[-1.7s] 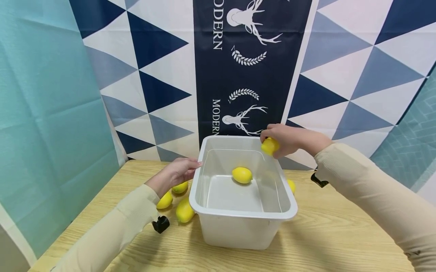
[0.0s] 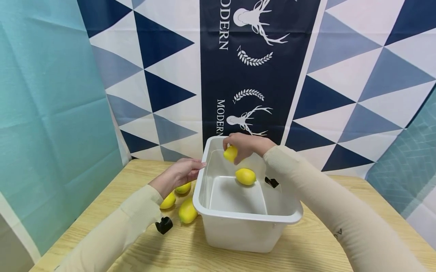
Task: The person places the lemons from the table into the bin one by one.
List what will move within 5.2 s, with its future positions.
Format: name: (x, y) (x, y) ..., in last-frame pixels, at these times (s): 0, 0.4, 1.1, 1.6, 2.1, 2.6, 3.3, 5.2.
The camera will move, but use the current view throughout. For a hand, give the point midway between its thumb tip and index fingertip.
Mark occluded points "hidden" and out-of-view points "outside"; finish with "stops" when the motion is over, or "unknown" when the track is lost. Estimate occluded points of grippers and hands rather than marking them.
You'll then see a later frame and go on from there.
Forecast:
yellow lemon: (231, 153) (227, 159) (223, 179) stops
right hand: (238, 158) (234, 165) (234, 159) (254, 148) (277, 146) (290, 149) (301, 168) unknown

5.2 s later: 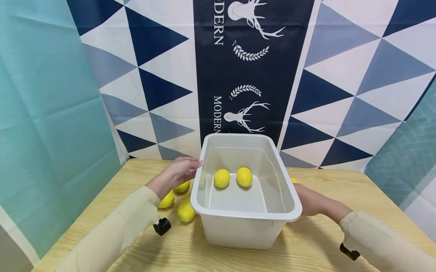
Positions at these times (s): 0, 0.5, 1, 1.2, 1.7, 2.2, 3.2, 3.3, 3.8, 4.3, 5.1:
yellow lemon: hidden hidden hidden (303, 204) (307, 206) (307, 206) (306, 201) (305, 199) (302, 186) (300, 174) (295, 161)

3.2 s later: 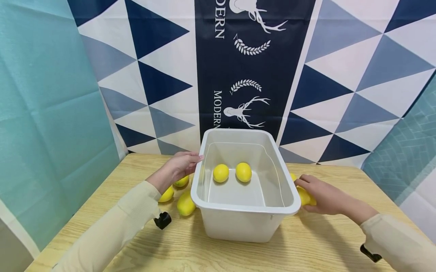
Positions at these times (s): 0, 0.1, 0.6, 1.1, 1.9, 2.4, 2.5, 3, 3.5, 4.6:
yellow lemon: (305, 196) (303, 194) (301, 181) (300, 169) (293, 155) (287, 145) (284, 141) (270, 137) (258, 138) (234, 154)
right hand: (304, 198) (303, 195) (302, 184) (304, 173) (298, 161) (294, 151) (293, 148) (279, 144) (265, 144) (241, 156)

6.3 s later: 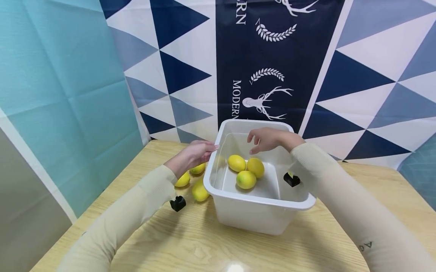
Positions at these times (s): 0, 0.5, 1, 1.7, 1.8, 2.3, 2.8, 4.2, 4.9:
right hand: (257, 148) (256, 147) (263, 146) (293, 140) (298, 139) (313, 143) (318, 151) (308, 176) (315, 182)

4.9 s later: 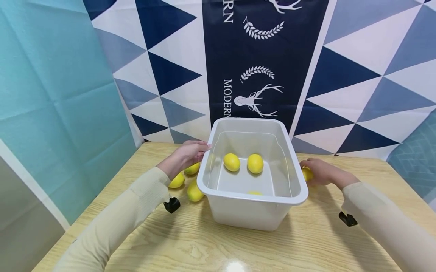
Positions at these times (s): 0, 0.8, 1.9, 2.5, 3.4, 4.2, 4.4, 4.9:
long yellow fruit: (307, 174) (311, 178) (319, 178) (317, 170) (316, 159) (318, 151) (317, 149) (312, 144)
right hand: (308, 177) (311, 182) (317, 180) (314, 171) (313, 163) (314, 155) (313, 152) (309, 147)

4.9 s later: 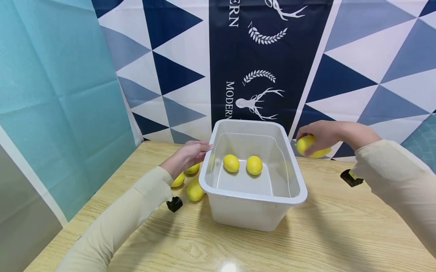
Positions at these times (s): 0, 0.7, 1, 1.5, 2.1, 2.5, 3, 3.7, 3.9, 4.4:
long yellow fruit: (313, 147) (302, 143) (295, 143) (285, 142) (276, 140) (268, 141) (259, 143) (249, 146) (249, 148) (247, 151)
right hand: (308, 150) (297, 147) (291, 147) (282, 146) (272, 142) (264, 145) (256, 145) (248, 148) (247, 149) (247, 154)

